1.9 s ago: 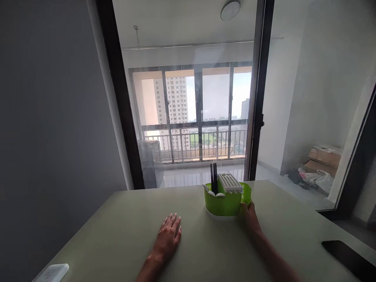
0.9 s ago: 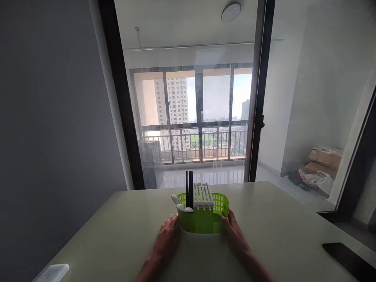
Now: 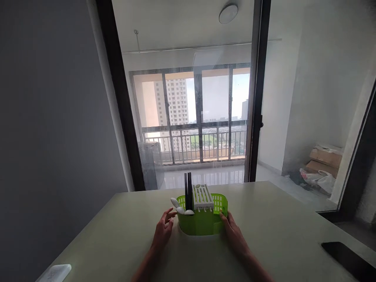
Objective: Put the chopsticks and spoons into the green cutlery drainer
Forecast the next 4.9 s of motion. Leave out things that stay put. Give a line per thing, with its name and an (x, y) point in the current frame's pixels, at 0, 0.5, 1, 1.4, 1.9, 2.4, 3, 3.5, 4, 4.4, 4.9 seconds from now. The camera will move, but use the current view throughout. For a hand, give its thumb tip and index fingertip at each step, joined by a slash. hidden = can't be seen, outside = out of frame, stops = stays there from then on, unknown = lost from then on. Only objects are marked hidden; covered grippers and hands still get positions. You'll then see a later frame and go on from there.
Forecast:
bundle of black chopsticks: (189, 194) (188, 194) (189, 193) (180, 178) (153, 193) (135, 247) (133, 255) (137, 255) (159, 240) stops
left hand: (174, 216)/(174, 207) (185, 177)/(186, 178) (192, 178)/(192, 179) (177, 160)/(176, 161) (143, 172)/(146, 174) (142, 222)/(139, 228) (142, 238)/(135, 233) (141, 236)/(133, 230) (157, 199)/(150, 201) (186, 207)/(183, 201) (194, 216)/(188, 208)

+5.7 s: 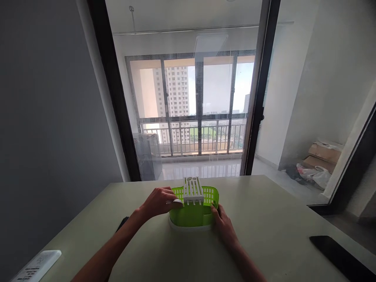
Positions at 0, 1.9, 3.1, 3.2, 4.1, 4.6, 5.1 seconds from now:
green cutlery drainer: (193, 208) (190, 208) (192, 208) (192, 208) (192, 208) (191, 208) (170, 197)
bunch of white spoons: (175, 203) (138, 207) (137, 247) (137, 247) (137, 251) stops
left hand: (182, 204)/(179, 206) (147, 187)/(137, 198) (159, 216)/(143, 225) (160, 217)/(144, 225) (161, 214)/(155, 212) (207, 202)/(202, 183) (176, 187)/(176, 176)

